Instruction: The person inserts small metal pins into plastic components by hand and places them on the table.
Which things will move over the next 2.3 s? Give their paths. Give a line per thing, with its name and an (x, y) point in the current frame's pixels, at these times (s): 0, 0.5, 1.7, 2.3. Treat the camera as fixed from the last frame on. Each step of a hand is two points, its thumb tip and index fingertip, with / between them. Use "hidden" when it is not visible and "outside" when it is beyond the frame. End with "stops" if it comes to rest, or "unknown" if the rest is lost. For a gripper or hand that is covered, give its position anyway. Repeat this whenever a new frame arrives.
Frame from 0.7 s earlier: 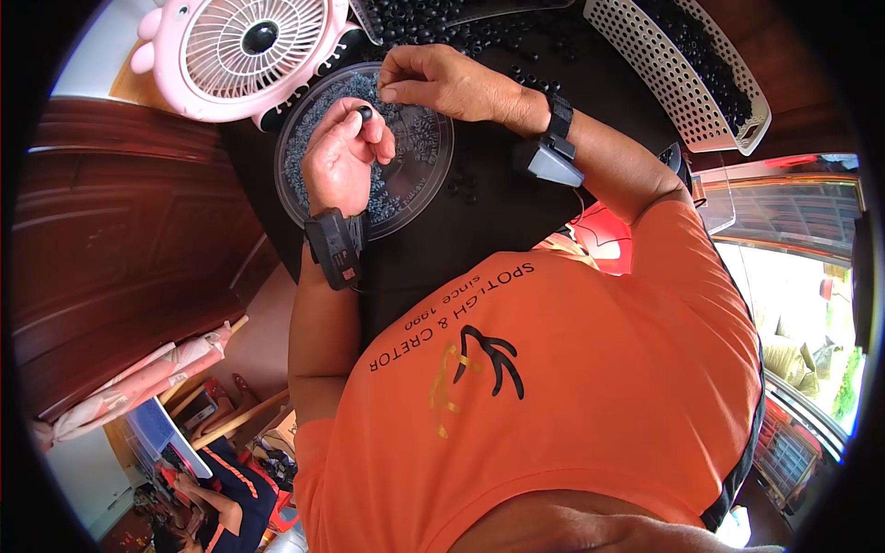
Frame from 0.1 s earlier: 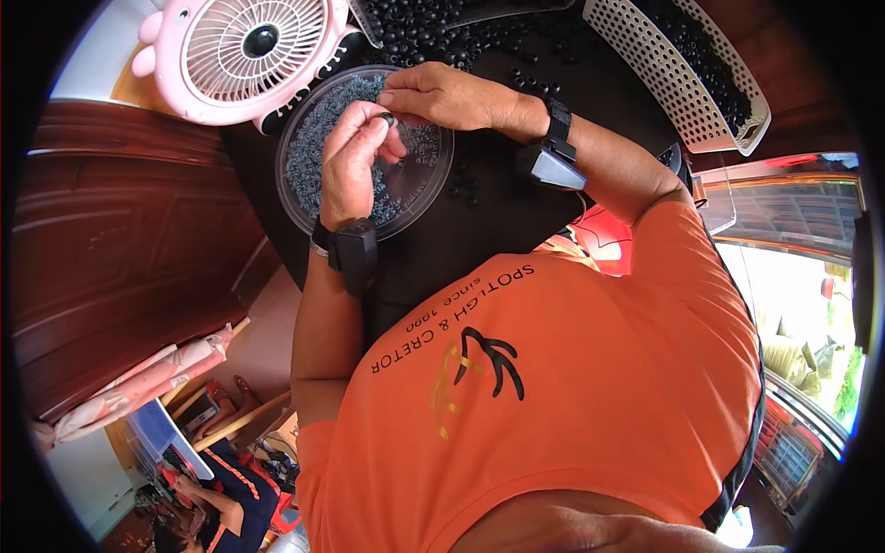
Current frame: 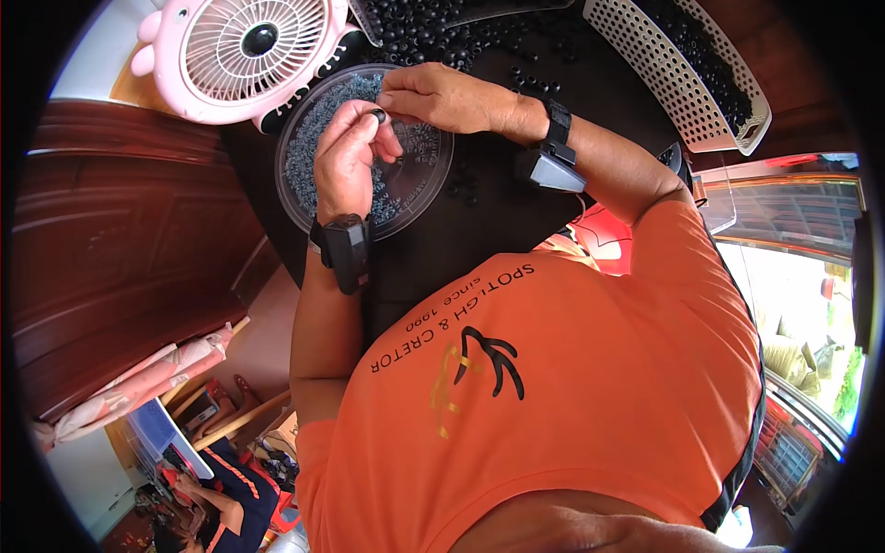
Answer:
black plastic bead component: (379, 116) (375, 111) (347, 108) (344, 105)
left hand: (371, 115)/(388, 117) (368, 112)/(381, 110) (339, 110)/(353, 107) (336, 109)/(351, 105)
right hand: (382, 102)/(393, 110) (383, 96)/(387, 101) outside (485, 71)/(461, 60)

